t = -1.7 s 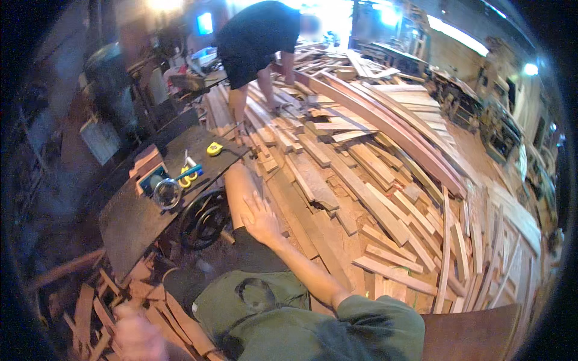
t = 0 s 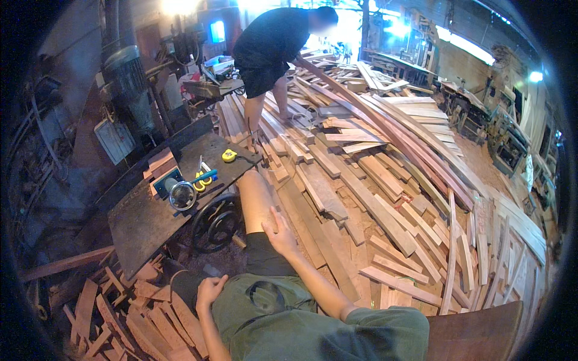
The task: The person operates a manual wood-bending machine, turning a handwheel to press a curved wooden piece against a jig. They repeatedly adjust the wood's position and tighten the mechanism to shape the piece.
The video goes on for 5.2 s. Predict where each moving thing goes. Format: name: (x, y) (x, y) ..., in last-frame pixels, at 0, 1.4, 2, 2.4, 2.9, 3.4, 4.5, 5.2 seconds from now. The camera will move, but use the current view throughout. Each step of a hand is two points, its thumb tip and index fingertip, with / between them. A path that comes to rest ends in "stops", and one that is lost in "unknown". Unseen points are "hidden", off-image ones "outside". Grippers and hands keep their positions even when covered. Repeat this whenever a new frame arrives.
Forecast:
left hand: (226, 277)/(219, 287) (226, 275)/(221, 283) (222, 273)/(222, 279) (135, 209)/(144, 215) (154, 188)/(159, 202) (151, 183)/(158, 187) (147, 176)/(148, 179) (148, 178)/(146, 179)
right hand: (265, 225)/(274, 207) (266, 222)/(275, 204) (265, 220)/(273, 204) (237, 163)/(238, 161) (215, 165)/(215, 169) (192, 172)/(188, 170) (182, 162)/(178, 159) (181, 165)/(177, 159)

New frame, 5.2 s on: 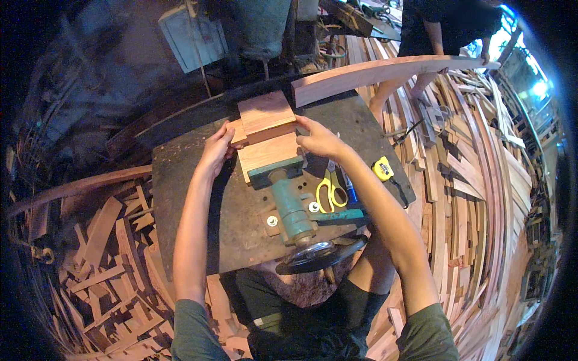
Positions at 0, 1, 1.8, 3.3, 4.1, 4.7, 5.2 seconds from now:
left hand: (232, 128)/(228, 121) (232, 128)/(230, 123) (234, 129)/(227, 130) (226, 131)/(225, 129) (219, 134)/(216, 130) (223, 132)/(214, 127) (224, 132)/(215, 127)
right hand: (298, 137)/(292, 117) (298, 139)/(291, 117) (395, 158)/(385, 170) (379, 172)/(374, 186) (378, 175)/(375, 188) (374, 178)/(370, 191) unknown

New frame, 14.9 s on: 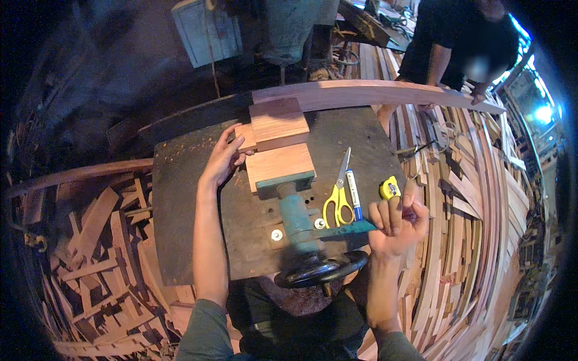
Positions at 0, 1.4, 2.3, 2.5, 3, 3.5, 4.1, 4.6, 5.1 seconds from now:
teal clamp lever: (348, 229) (260, 249) (253, 258) stops
left hand: (241, 137)/(239, 127) (221, 148)/(214, 137) (287, 271)/(278, 264) (282, 268)/(277, 275) (288, 277)/(284, 269) (286, 279)/(285, 270) (285, 277)/(286, 270) (288, 279)/(287, 270) (288, 278)/(283, 274)
right hand: (407, 203)/(397, 198) (220, 286)/(220, 275) (343, 272)/(351, 256) (346, 266)/(352, 253) (345, 262)/(358, 257) stops

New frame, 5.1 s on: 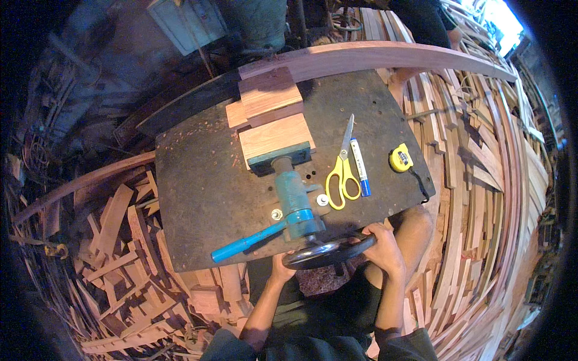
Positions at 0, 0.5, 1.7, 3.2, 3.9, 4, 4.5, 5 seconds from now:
left hand: (300, 257)/(294, 253) (294, 268)/(288, 258) (300, 263)/(296, 249) (296, 255)/(301, 253) (296, 252)/(298, 253) (295, 251)/(297, 252) (298, 258)/(299, 253) (300, 259)/(298, 260)
right hand: (355, 241)/(367, 236) (329, 277)/(335, 257) (342, 242)/(347, 238) (370, 242)/(367, 234) (368, 242)/(367, 234) (367, 242)/(366, 234) (368, 243)/(371, 239) (363, 241)/(370, 238)

